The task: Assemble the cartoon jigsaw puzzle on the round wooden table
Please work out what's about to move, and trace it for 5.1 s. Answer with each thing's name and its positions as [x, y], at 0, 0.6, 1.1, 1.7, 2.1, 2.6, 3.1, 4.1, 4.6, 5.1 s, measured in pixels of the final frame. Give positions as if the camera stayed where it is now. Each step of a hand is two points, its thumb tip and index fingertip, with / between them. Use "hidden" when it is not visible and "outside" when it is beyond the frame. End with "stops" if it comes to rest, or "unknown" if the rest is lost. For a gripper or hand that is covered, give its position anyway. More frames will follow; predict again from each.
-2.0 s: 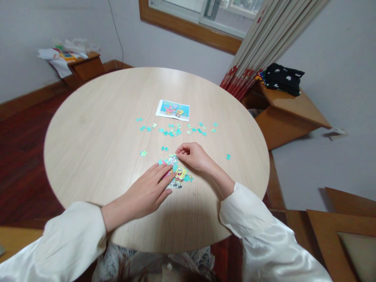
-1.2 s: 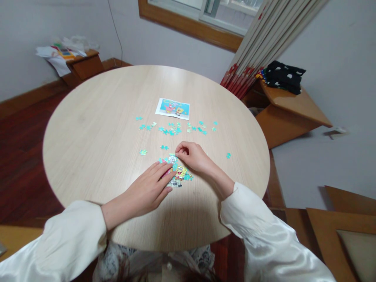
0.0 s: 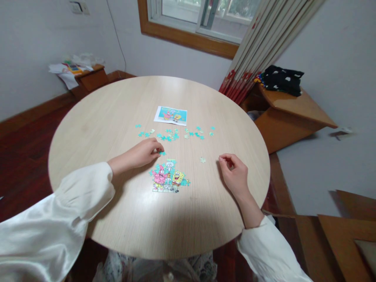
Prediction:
pale green and teal jigsaw piece: [142, 158] [142, 158] [142, 158] [143, 157] [142, 158] [155, 156] [165, 162] stops
left hand: [160, 153]/[163, 154] [135, 131]/[127, 138] [141, 160]/[141, 159] [146, 154]/[137, 160] [140, 158]/[144, 161] [155, 156]/[152, 159] [166, 160]/[163, 162] [163, 160]/[160, 162] [153, 179]/[152, 182] [154, 204]/[164, 193]
right hand: [221, 158]/[219, 159] [221, 158]/[219, 160] [222, 159]/[220, 160] [222, 159]/[220, 160] [222, 159]/[220, 160] [221, 159]/[219, 160] [221, 160]/[219, 161] [221, 160]/[219, 161] [212, 164]/[206, 161] [209, 166]/[201, 163]

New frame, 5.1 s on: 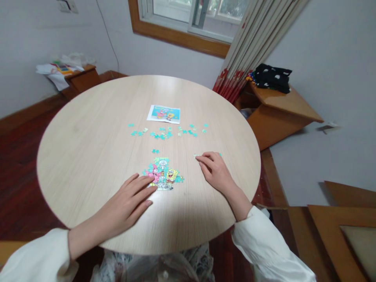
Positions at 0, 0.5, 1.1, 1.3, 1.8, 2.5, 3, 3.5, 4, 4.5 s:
pale cream-green jigsaw piece: [196, 157] [196, 157] [196, 157] [196, 157] [196, 157] [188, 165] [146, 183] [141, 183] [144, 186] [145, 187]
left hand: [148, 201]/[158, 190] [148, 201]/[157, 190] [148, 200]/[158, 188] [149, 200]/[158, 187] [149, 200]/[159, 187] [135, 185]/[138, 187] [147, 185]/[143, 185] [139, 181]/[139, 185] [142, 184]/[142, 187] [141, 185]/[142, 188]
right hand: [202, 162]/[194, 160] [218, 157]/[211, 154] [226, 132]/[218, 132] [221, 136]/[216, 137] [194, 159]/[194, 157] [188, 163]/[186, 165] [144, 184]/[150, 181] [165, 179]/[157, 181] [166, 180]/[156, 183] [161, 187]/[152, 189]

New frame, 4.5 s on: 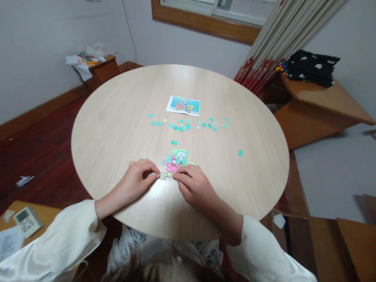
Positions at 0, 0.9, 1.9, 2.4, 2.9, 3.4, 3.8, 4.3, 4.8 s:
teal jigsaw piece: [241, 153] [241, 153] [241, 153] [240, 151] [237, 156] [212, 161] [203, 161] [201, 159] [203, 162]
left hand: [159, 174]/[159, 177] [158, 177]/[164, 179] [178, 200]/[186, 174] [178, 198]/[186, 173] [191, 198]/[197, 175] [198, 193]/[201, 173] [201, 192]/[200, 173] [199, 190]/[201, 172] [200, 188]/[201, 170]
right hand: [179, 178]/[170, 179] [176, 180]/[167, 179] [254, 160]/[247, 155] [238, 154]/[235, 151] [237, 157]/[232, 154] [211, 158]/[207, 159] [203, 160]/[196, 162] [202, 161]/[192, 158] [204, 157]/[204, 144]

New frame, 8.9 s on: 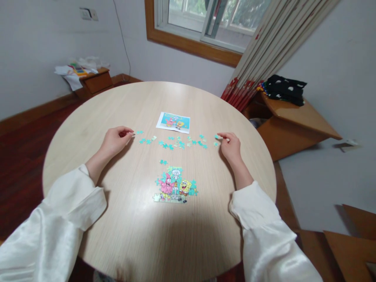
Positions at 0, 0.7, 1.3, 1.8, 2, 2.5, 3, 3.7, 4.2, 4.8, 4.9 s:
teal jigsaw piece with pale marks: [172, 139] [172, 139] [172, 139] [171, 138] [170, 138] [191, 173] [189, 199] stops
left hand: [133, 134]/[134, 134] [131, 134]/[133, 134] [131, 136]/[134, 134] [131, 137]/[134, 135] [131, 137]/[135, 135] [139, 141]/[144, 140] [171, 205]/[185, 204] [169, 204]/[184, 203] [169, 204]/[184, 203] [163, 201]/[174, 205] [163, 201]/[171, 205]

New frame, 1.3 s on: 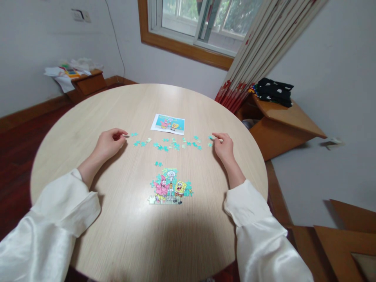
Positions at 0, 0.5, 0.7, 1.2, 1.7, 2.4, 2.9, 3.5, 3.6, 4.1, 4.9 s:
teal jigsaw piece with pale marks: [166, 140] [166, 140] [166, 140] [186, 174] [184, 201] stops
left hand: [125, 138]/[128, 136] [125, 139]/[129, 137] [126, 139]/[129, 137] [134, 143]/[139, 142] [166, 206]/[180, 205] [164, 206]/[179, 204] [165, 206]/[179, 205] [158, 203]/[169, 206] [158, 203]/[167, 207] [158, 204]/[173, 206] [162, 207]/[185, 203]

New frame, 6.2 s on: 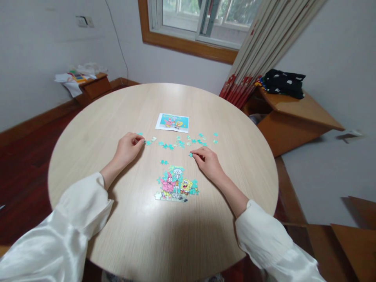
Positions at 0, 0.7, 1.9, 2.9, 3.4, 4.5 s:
left hand: [143, 140]/[144, 142] [138, 138]/[136, 143] [134, 139]/[138, 138] [141, 146]/[143, 144] [162, 161]/[165, 158] [164, 166]/[165, 164]
right hand: [194, 155]/[189, 155] [227, 143]/[224, 139] [227, 145]/[222, 142] [205, 150]/[198, 148] [199, 153]/[192, 151] [193, 158]/[192, 159]

